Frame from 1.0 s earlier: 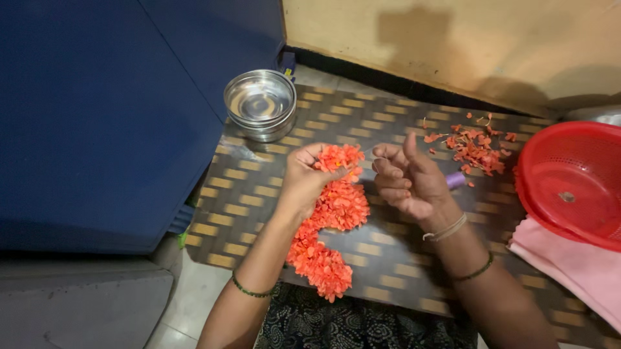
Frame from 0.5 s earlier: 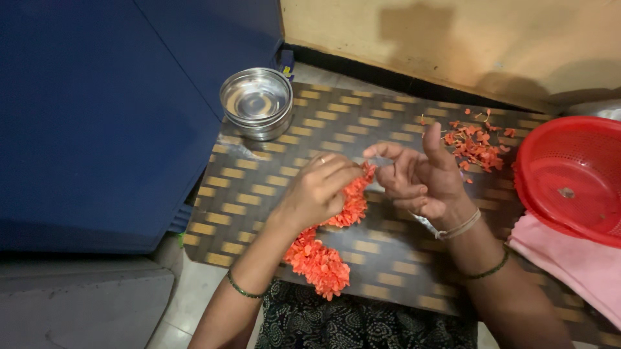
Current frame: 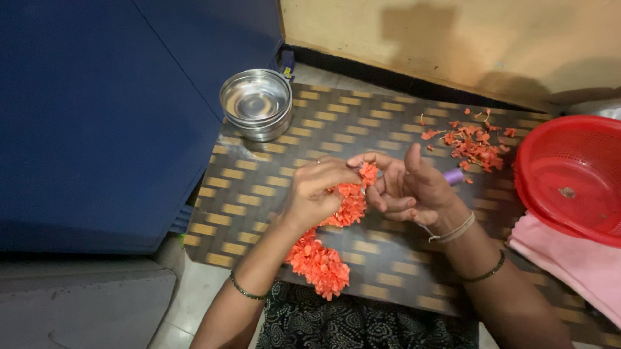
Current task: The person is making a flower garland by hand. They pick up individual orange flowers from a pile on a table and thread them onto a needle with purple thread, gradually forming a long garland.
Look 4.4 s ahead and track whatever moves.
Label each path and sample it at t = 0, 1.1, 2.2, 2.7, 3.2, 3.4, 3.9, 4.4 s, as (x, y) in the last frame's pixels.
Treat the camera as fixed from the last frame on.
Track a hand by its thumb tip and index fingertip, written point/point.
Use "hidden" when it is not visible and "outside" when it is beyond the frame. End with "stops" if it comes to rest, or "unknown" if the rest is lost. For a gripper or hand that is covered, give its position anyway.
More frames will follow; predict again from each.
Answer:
orange flower garland: (325, 219) (319, 216) (321, 216) (321, 215) (323, 209) (325, 207) (330, 200) (341, 174)
left hand: (337, 189)/(354, 180) (337, 175)/(341, 164) (348, 168)/(352, 157) (338, 166)/(342, 152) (351, 150)/(360, 131) (328, 174)/(322, 129) (316, 249)/(324, 225) (355, 206)/(323, 170)
right hand: (416, 140)/(353, 164) (394, 126)/(384, 134) (374, 155)/(362, 159) (422, 161)/(425, 150) (381, 152)/(383, 156) (423, 180)/(423, 166) (351, 188)/(343, 162) (379, 134)/(377, 124)

